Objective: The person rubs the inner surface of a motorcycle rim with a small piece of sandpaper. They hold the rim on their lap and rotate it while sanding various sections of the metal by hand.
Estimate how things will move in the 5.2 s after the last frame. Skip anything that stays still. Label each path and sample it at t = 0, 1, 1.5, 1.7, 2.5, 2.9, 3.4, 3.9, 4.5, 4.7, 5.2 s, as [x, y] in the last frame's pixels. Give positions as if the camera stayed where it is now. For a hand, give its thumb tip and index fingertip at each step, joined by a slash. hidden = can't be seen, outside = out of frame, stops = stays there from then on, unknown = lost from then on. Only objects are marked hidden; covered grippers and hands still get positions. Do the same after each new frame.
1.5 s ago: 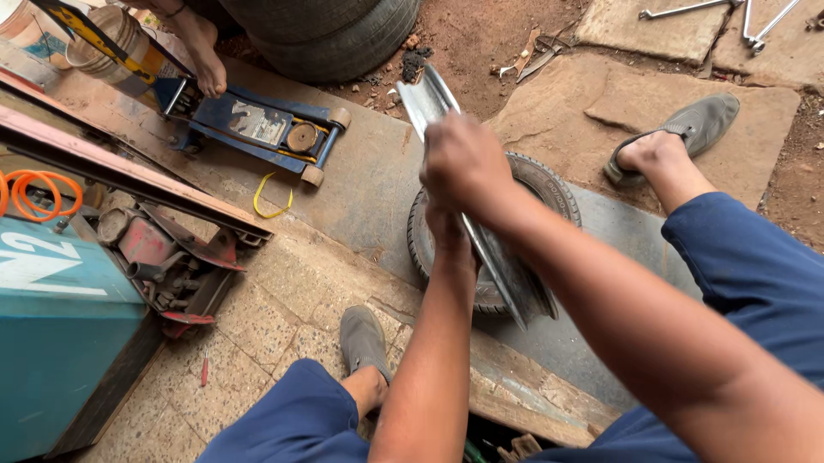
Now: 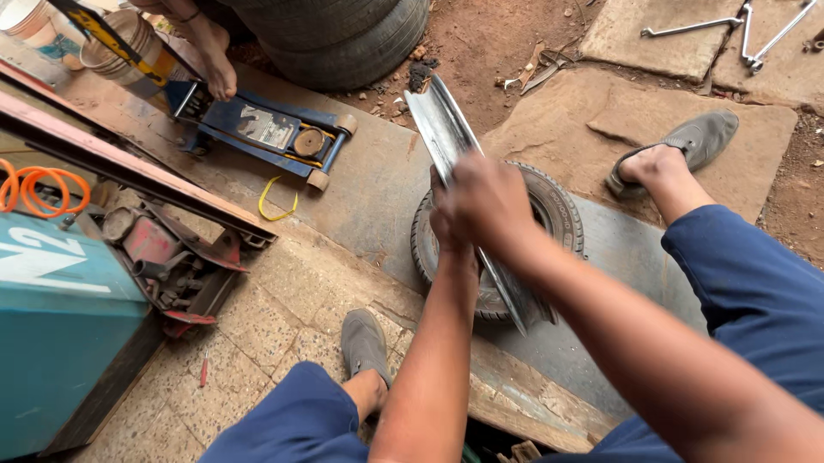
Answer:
left hand: [442, 188]/[458, 173] [421, 193]/[448, 175] [426, 197]/[452, 178] [426, 200]/[455, 181] [435, 194]/[459, 177] [460, 186]/[484, 170] [442, 200]/[457, 186] [450, 206]/[468, 192] [436, 198]/[465, 180] [436, 196]/[462, 180] [436, 200]/[457, 185]
right hand: [449, 180]/[459, 183] [431, 166]/[444, 171] [430, 146]/[434, 153] [460, 235]/[472, 237] [447, 186]/[453, 177] [460, 189]/[473, 189] [446, 175]/[454, 174] [452, 169]/[454, 169] [478, 240]/[486, 244] [446, 176]/[452, 178] [441, 172]/[444, 162]

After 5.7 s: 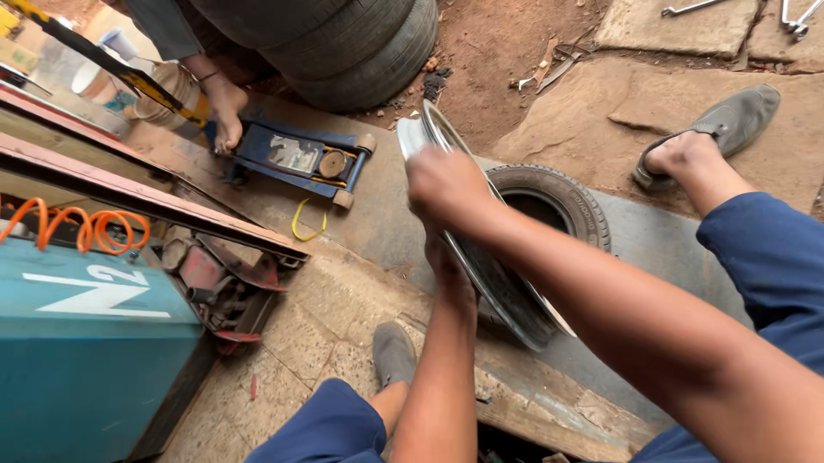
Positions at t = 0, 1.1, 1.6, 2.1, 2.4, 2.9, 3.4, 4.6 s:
silver motorcycle wheel rim: [483, 231] [467, 221] [462, 219] [462, 222] [471, 237] [466, 227] [467, 221] [460, 224]
left hand: [456, 220]/[458, 211] [428, 224]/[448, 210] [426, 222]/[449, 208] [425, 223]/[448, 209] [425, 223]/[448, 209] [428, 224]/[451, 209] [444, 226]/[452, 215] [425, 221]/[448, 200]
right hand: [415, 192]/[419, 185] [440, 256]/[454, 256] [435, 247]/[449, 248] [433, 248]/[452, 247] [428, 222]/[432, 220] [428, 238]/[441, 237] [427, 254]/[445, 254] [433, 225]/[440, 220]

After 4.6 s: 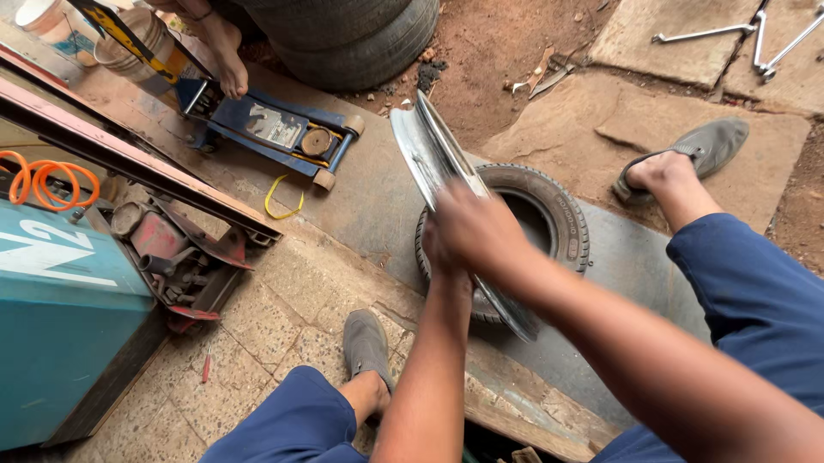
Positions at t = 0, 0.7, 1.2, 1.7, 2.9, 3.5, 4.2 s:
silver motorcycle wheel rim: [463, 216] [482, 226] [482, 221] [474, 214] [469, 212] [466, 204] [499, 196]
left hand: [430, 210]/[452, 191] [440, 199]/[459, 184] [442, 198]/[463, 195] [448, 207]/[476, 188] [441, 219]/[473, 196] [428, 216]/[467, 183] [440, 186]/[467, 175]
right hand: [441, 214]/[449, 210] [428, 168]/[430, 168] [432, 174]/[434, 171] [464, 204]/[473, 207] [464, 237]/[479, 240] [522, 317]/[515, 301] [583, 274]/[580, 268]

